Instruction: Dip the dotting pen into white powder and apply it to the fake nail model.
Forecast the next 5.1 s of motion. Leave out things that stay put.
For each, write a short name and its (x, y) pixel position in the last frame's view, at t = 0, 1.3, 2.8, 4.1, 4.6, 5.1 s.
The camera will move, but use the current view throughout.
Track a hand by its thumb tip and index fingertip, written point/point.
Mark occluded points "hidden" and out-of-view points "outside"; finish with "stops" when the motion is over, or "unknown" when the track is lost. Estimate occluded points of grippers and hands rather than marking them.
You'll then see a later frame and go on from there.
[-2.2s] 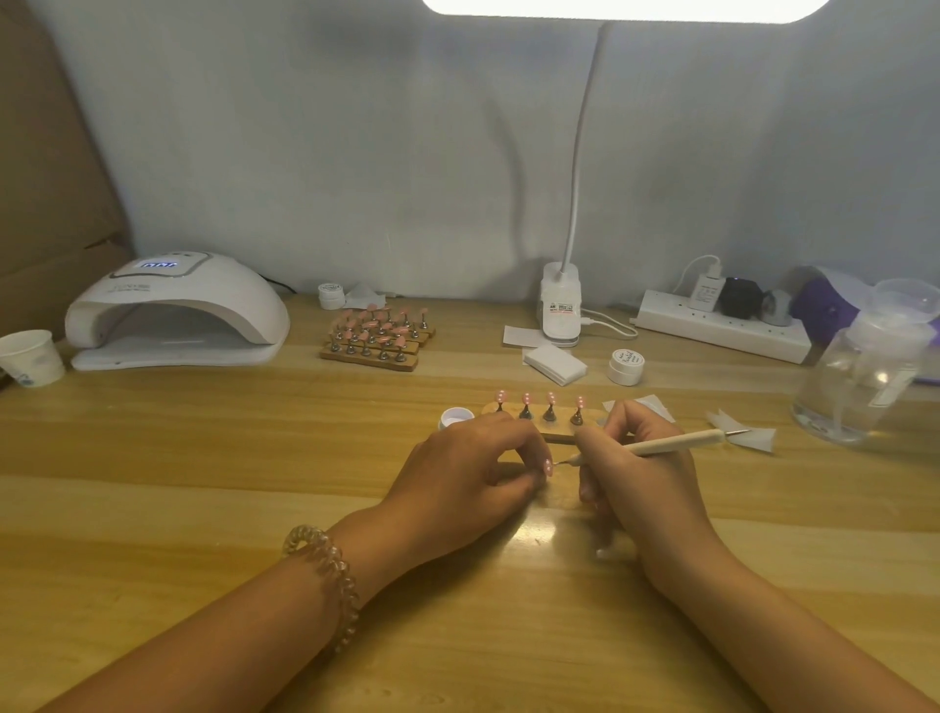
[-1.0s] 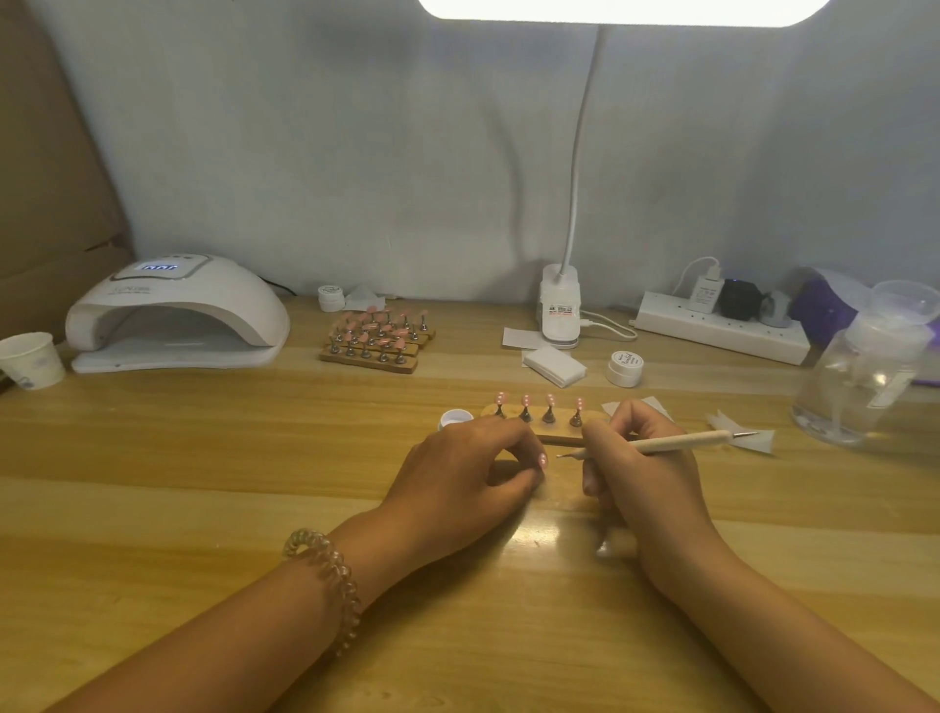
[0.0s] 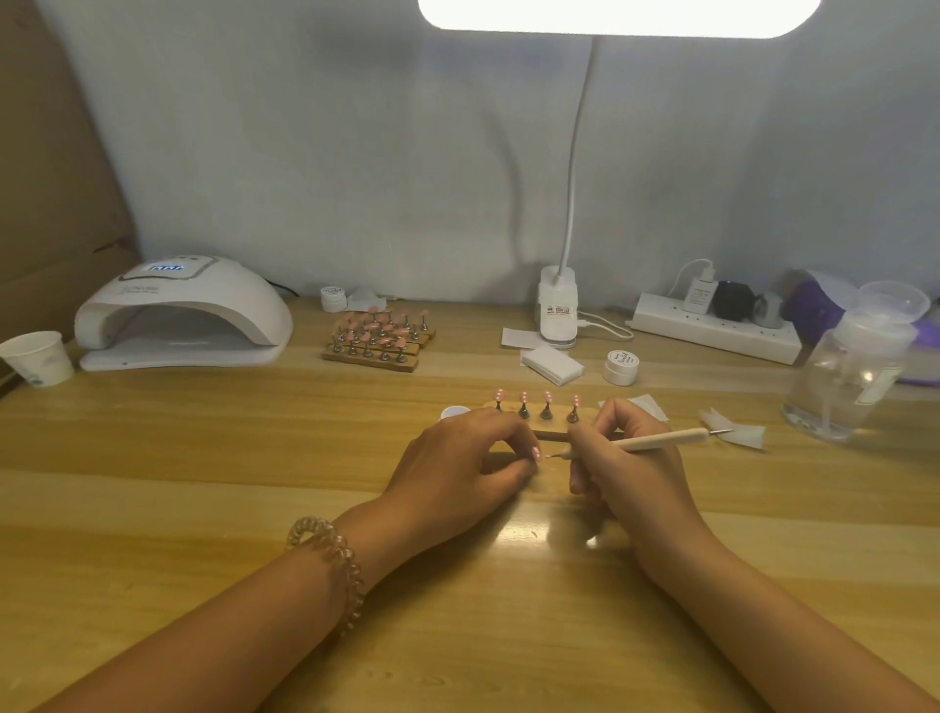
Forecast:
cream dotting pen: (642, 442) (634, 446) (597, 466) (684, 413) (662, 423) (634, 479)
pink fake nail on metal stand: (535, 454) (539, 455) (542, 435) (604, 412) stops
small white powder jar: (455, 415) (455, 415) hidden (478, 433) (540, 453) (553, 456)
white jar lid with lettering: hidden hidden (641, 415) (641, 415) (645, 415) (611, 466)
left hand: (533, 463)/(537, 462) (533, 464)/(539, 460) (539, 445)/(527, 439) (507, 447)/(478, 419) (567, 474)/(544, 437) (580, 481)/(550, 441)
right hand: (568, 430)/(588, 449) (564, 440)/(584, 452) (540, 449)/(554, 405) (652, 415)/(685, 377) (630, 410)/(671, 385) (598, 489)/(617, 432)

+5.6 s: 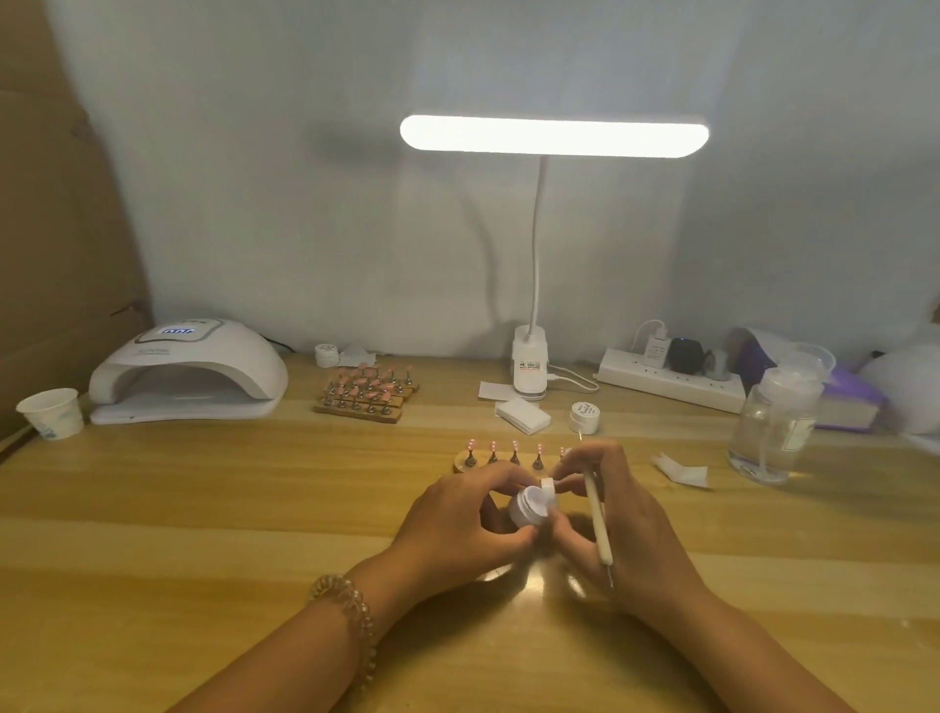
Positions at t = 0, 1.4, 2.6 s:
cream dotting pen: (596, 515) (607, 525) (636, 479)
small white powder jar: (529, 507) (540, 508) (591, 461)
white jar lid with lettering: (548, 494) (548, 503) (592, 448)
left hand: (548, 536)/(547, 491) (564, 527)/(547, 456) (489, 477)/(478, 443)
right hand: (537, 517)/(565, 464) (555, 503)/(562, 510) (626, 471)/(622, 455)

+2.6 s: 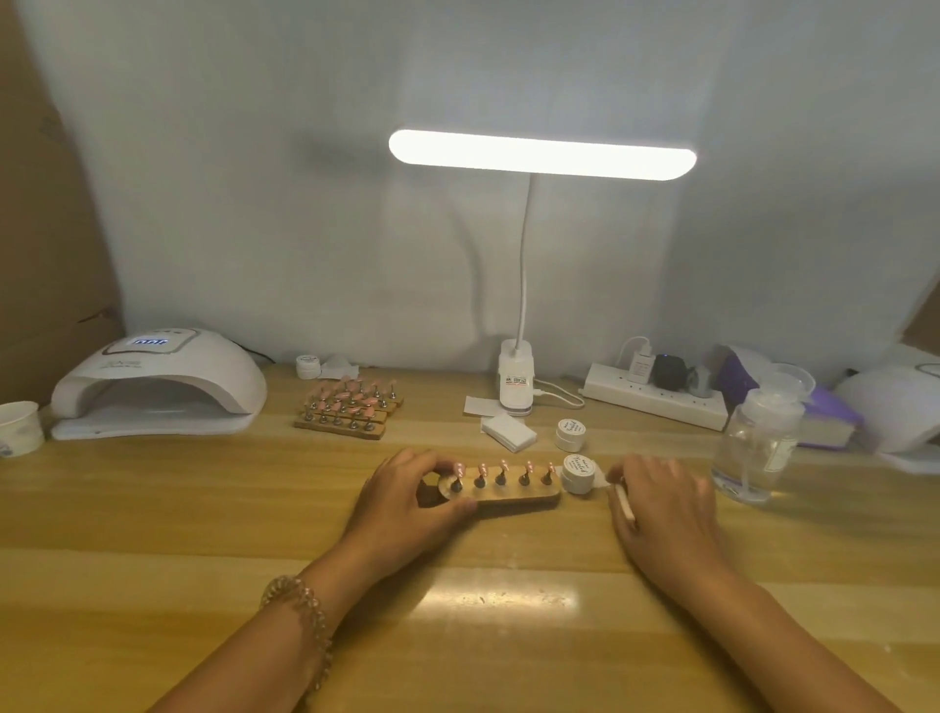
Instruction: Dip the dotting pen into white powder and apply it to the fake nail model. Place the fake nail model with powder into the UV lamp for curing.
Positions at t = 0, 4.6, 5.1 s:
cream dotting pen: (623, 500) (607, 488) (607, 488)

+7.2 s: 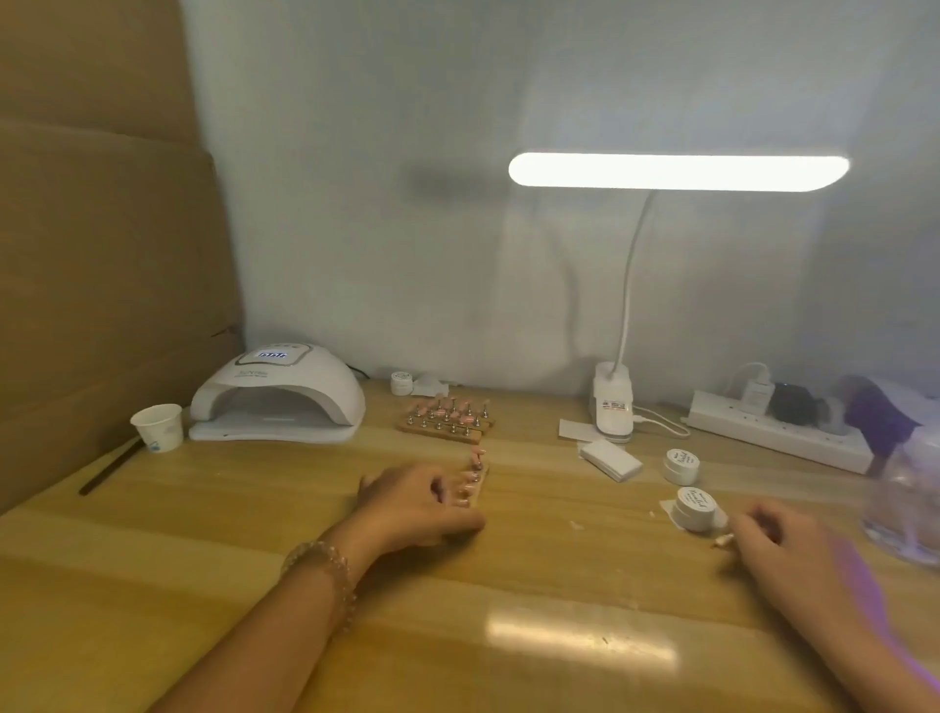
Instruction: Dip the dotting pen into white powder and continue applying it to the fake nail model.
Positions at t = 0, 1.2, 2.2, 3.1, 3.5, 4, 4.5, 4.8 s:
cream dotting pen: (724, 540) (727, 488) (659, 536) (678, 529) (682, 526) (699, 516) (737, 505) (719, 503)
wooden fake nail holder: (470, 487) (583, 545) (593, 569) (596, 553) (595, 549) (597, 543) (593, 520) (594, 520)
small white powder jar: (693, 515) (693, 515) (693, 515) hidden hidden hidden (698, 518) (674, 527)
white jar lid with lettering: (696, 500) (696, 500) (696, 500) hidden hidden hidden (700, 506) (682, 515)
left hand: (491, 515)/(446, 507) (570, 547)/(555, 525) (595, 554)/(580, 546) (582, 555)/(583, 529) (581, 556)/(581, 532) (583, 543)/(566, 509) (568, 525)/(551, 505) (563, 515)/(538, 475)
right hand: (736, 524)/(731, 544) (675, 513)/(694, 473) (615, 560)/(634, 519) (643, 548)/(653, 511) (637, 545)/(661, 510) (661, 544)/(680, 496) (679, 509)/(714, 484) (655, 514)/(688, 484)

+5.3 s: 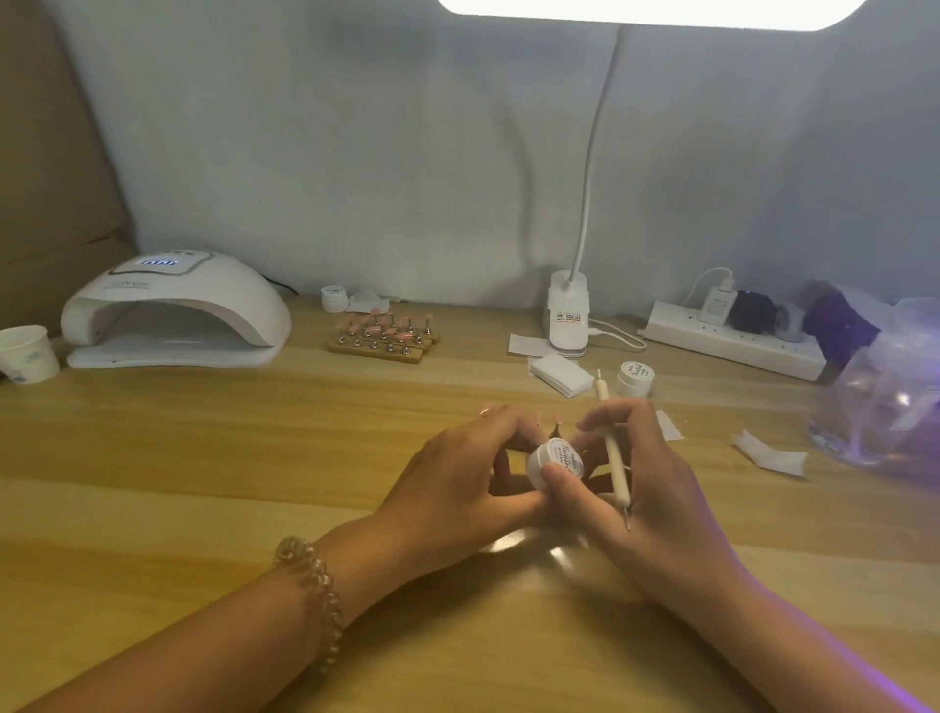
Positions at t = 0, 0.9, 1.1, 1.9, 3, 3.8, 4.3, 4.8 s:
cream dotting pen: (614, 448) (604, 457) (601, 461) (598, 456) (699, 419) (642, 442) (643, 436) (637, 433)
small white powder jar: (552, 470) (547, 478) (545, 476) (541, 466) (545, 488) (470, 423) (451, 419) (457, 403)
white jar lid with lettering: (558, 459) (563, 469) (562, 467) (558, 457) (660, 426) hidden hidden hidden
left hand: (570, 502)/(552, 457) (564, 511)/(539, 465) (556, 506)/(536, 469) (549, 496)/(537, 466) (549, 518)/(545, 469) (489, 438)/(468, 425) (465, 431)/(455, 402) (507, 451)/(504, 434)
right hand: (545, 469)/(581, 432) (539, 478)/(568, 441) (546, 481)/(562, 444) (550, 481)/(556, 428) (641, 439)/(664, 417) (586, 469)/(609, 431) (602, 467)/(615, 433) (598, 469)/(609, 431)

